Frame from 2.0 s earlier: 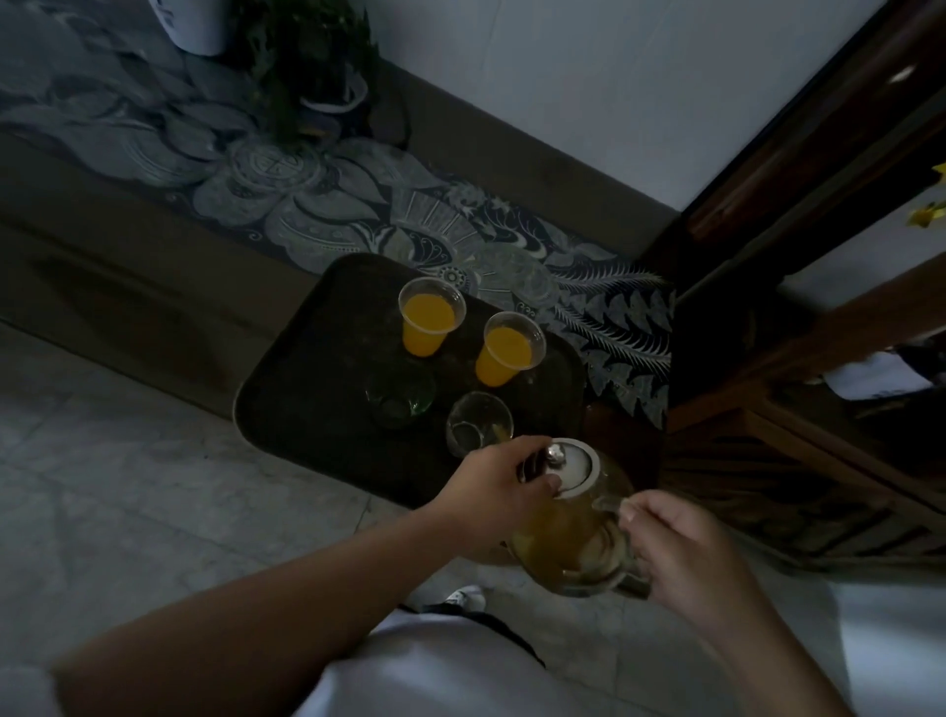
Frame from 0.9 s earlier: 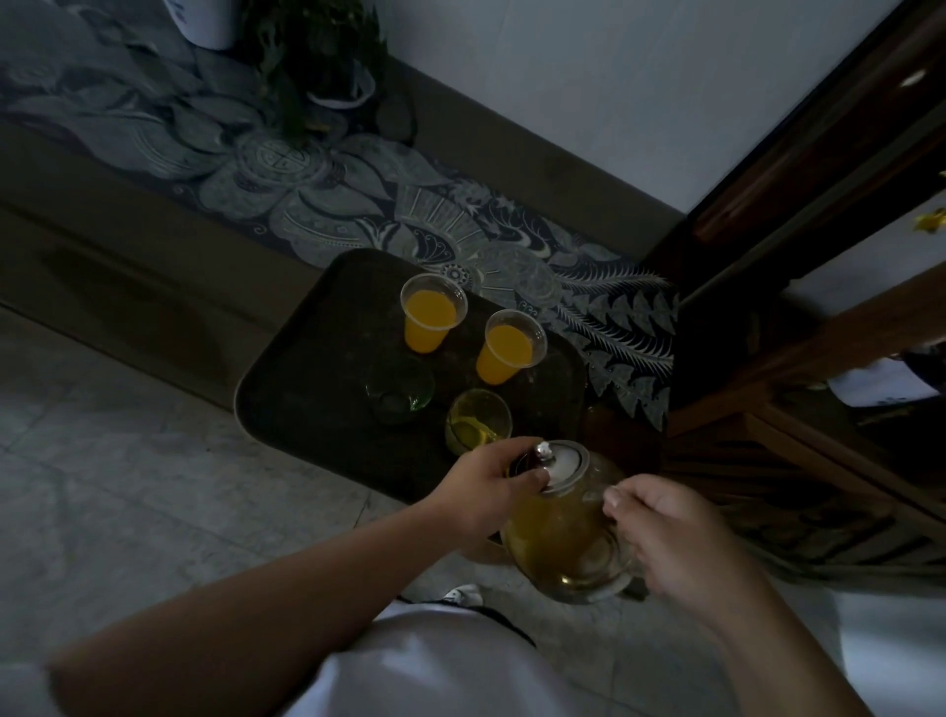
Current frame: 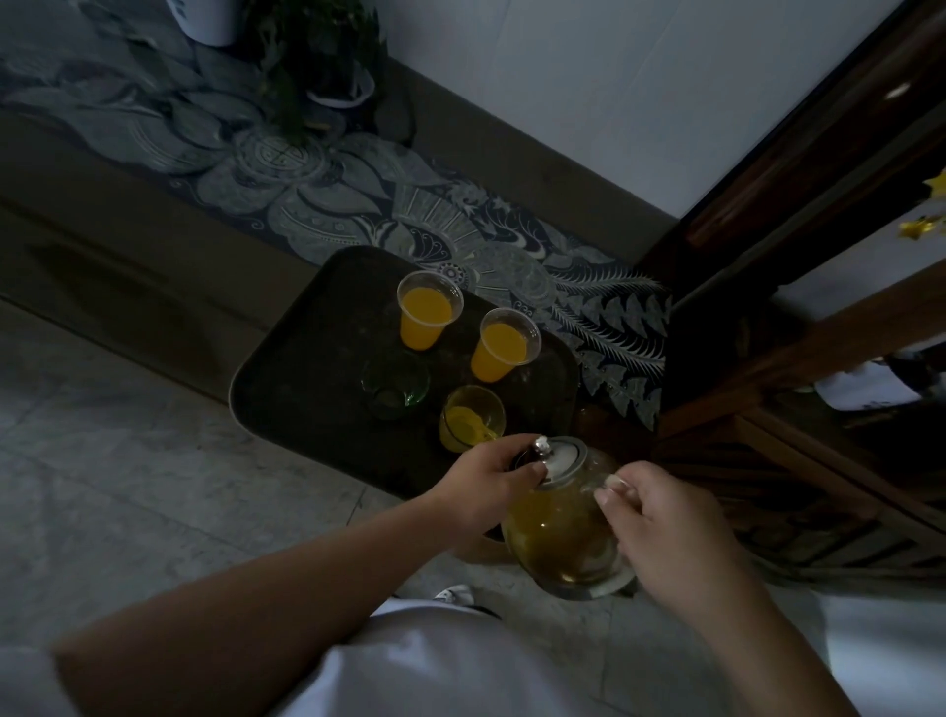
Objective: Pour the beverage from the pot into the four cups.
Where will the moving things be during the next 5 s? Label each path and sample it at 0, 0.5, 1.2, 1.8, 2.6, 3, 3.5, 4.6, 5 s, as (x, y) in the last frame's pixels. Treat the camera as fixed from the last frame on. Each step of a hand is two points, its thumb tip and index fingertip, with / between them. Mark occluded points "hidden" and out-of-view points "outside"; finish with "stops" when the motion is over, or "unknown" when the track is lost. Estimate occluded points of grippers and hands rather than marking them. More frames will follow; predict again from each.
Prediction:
glass teapot with metal lid: (566, 520) (563, 515) (565, 514) (568, 514) (554, 527) (548, 536) (534, 541) (537, 547) (522, 556)
left hand: (546, 464)/(559, 450) (540, 456)/(554, 442) (545, 456)/(556, 443) (548, 457)/(561, 442) (543, 468)/(551, 449) (532, 477)/(539, 451) (528, 487)/(533, 450) (541, 522)/(563, 472) (527, 526)/(552, 465)
right hand: (596, 485)/(598, 497) (597, 478)/(600, 491) (601, 478)/(611, 497) (608, 484)/(618, 507) (594, 506)/(596, 523) (587, 526)/(588, 529) (572, 555)/(573, 564) (560, 591)/(568, 637) (542, 594)/(558, 654)

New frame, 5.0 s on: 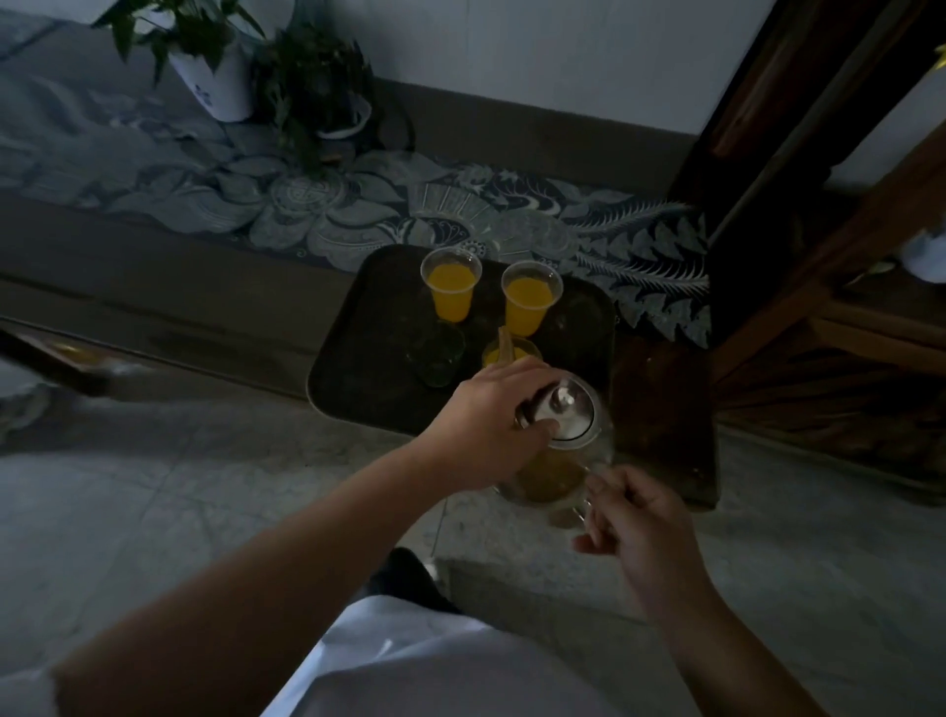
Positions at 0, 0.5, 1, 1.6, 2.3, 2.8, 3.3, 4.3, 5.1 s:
glass teapot with metal lid: (556, 448) (477, 403) (416, 392) (402, 406) (396, 403) (394, 397) (395, 390) (397, 377) (396, 365)
left hand: (555, 422)/(568, 367) (479, 389)/(503, 346) (426, 376)/(461, 352) (420, 375)/(453, 355) (419, 365)/(449, 354) (424, 365)/(439, 344) (417, 350)/(441, 341) (417, 341)/(439, 339) (415, 336)/(441, 333)
right hand: (584, 480)/(599, 518) (503, 450)/(503, 475) (439, 434)/(404, 448) (422, 422)/(396, 441) (423, 393)/(400, 406) (422, 384)/(393, 394) (418, 369)/(403, 389) (419, 337)/(400, 361) (414, 321)/(394, 340)

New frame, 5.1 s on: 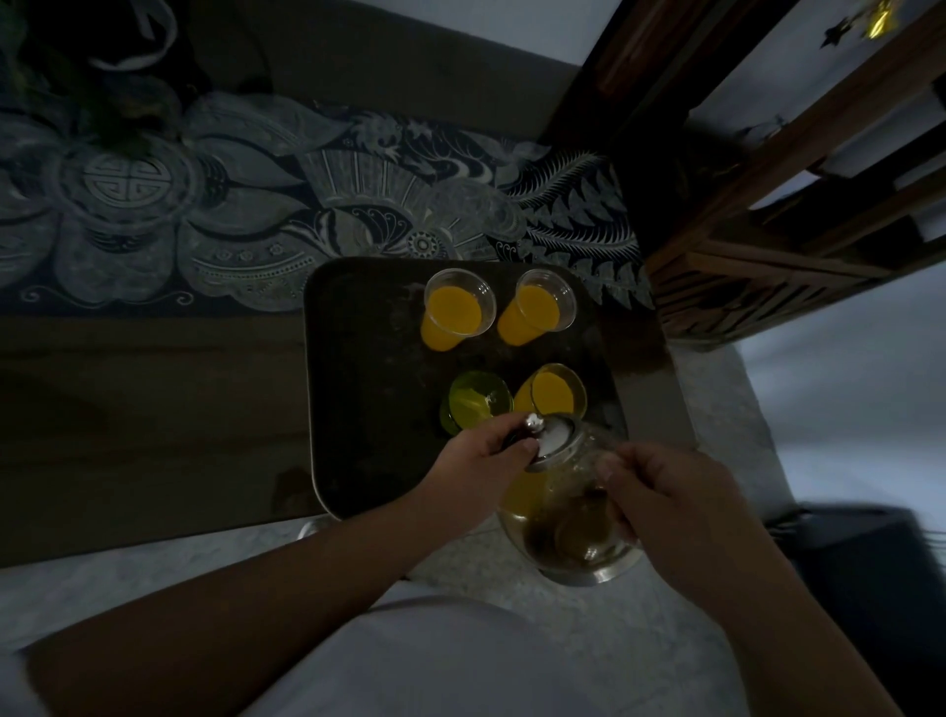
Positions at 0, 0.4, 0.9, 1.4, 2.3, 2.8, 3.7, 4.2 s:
glass teapot with metal lid: (568, 501) (568, 496) (565, 490) (562, 487) (567, 487) (561, 504) (560, 522) (485, 542)
left hand: (536, 440)/(554, 424) (532, 438)/(553, 426) (535, 431)/(552, 417) (532, 431)/(550, 409) (527, 435)/(554, 411) (532, 445)/(553, 413) (607, 547)/(568, 466) (530, 583)/(481, 505)
right hand: (601, 457)/(603, 497) (596, 450)/(590, 477) (591, 444)/(591, 475) (581, 440)/(589, 474) (578, 447)/(583, 476) (601, 488)/(598, 526) (645, 566)/(643, 586) (599, 603)/(603, 626)

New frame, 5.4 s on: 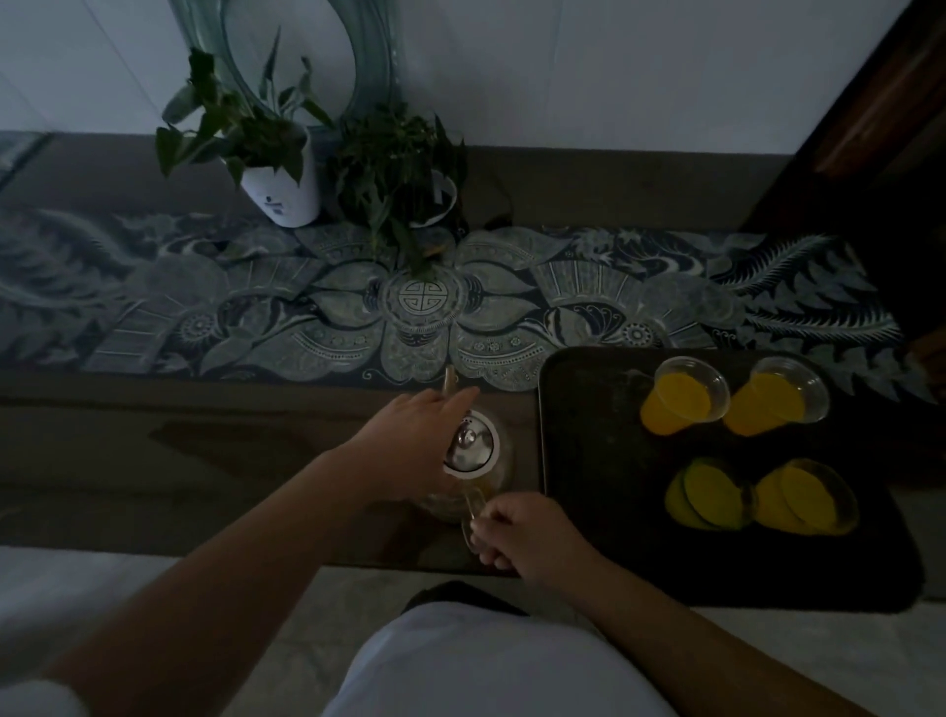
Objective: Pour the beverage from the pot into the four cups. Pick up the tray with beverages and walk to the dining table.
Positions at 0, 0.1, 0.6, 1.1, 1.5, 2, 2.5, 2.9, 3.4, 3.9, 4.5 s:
glass teapot with metal lid: (464, 464) (462, 461) (462, 450) (445, 447) (445, 447) (445, 447) (445, 447) (445, 447) (445, 447) hidden hidden
black serving tray: (717, 473) (717, 473) (717, 473) (717, 473) (719, 476) (697, 475) (697, 480) (720, 493) (794, 551) outside outside
clear plastic cup: (684, 396) (684, 396) (684, 396) (684, 396) (683, 397) (656, 396) (658, 401) (686, 408) (795, 451) outside outside
clear plastic cup: (776, 396) (776, 396) (776, 396) (776, 396) (781, 397) (756, 396) (760, 400) (798, 418) (931, 517) outside outside
clear drinking glass: (804, 498) (804, 498) (804, 498) (804, 498) (808, 500) (781, 500) (782, 506) (813, 533) (891, 639) outside outside
green drinking glass: (708, 495) (708, 495) (708, 495) (708, 495) (713, 495) (682, 497) (684, 503) (706, 519) (766, 562) (848, 705) outside
left hand: (480, 481)/(477, 378) (473, 475)/(476, 373) (454, 466)/(461, 377) (570, 458)/(557, 393) (588, 471)/(550, 424) (567, 452)/(539, 465) (564, 446)/(547, 470) (583, 443)/(567, 467) (663, 431)/(631, 439) (815, 513)/(764, 499) outside
right hand: (474, 520)/(476, 546) (469, 515)/(471, 538) (462, 499)/(474, 527) (726, 491)/(708, 467) (903, 451)/(905, 437) (854, 457)/(877, 461) (853, 458)/(874, 471) (891, 486)/(905, 505) outside outside outside

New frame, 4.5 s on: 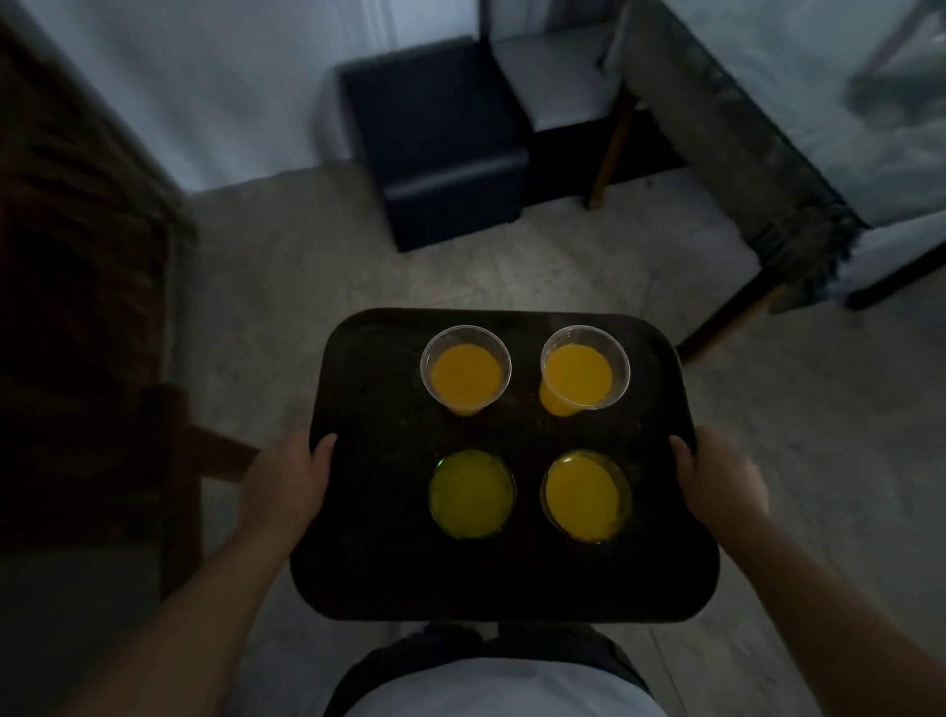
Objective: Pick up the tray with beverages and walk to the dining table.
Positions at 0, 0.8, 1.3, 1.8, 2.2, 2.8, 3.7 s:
black serving tray: (504, 463) (830, 422) (941, 376) outside outside outside outside
clear plastic cup: (466, 371) (870, 331) outside outside outside outside (938, 81)
clear plastic cup: (581, 371) outside outside outside outside outside outside
clear drinking glass: (585, 495) (901, 501) outside outside outside outside outside
green drinking glass: (471, 494) (772, 421) (879, 364) outside outside outside outside
left hand: (330, 433)/(312, 455) (720, 292)/(695, 304) (856, 235)/(831, 230) outside/(942, 210) outside outside (893, 122)/(879, 137)
right hand: (671, 436)/(677, 449) outside outside outside outside outside outside

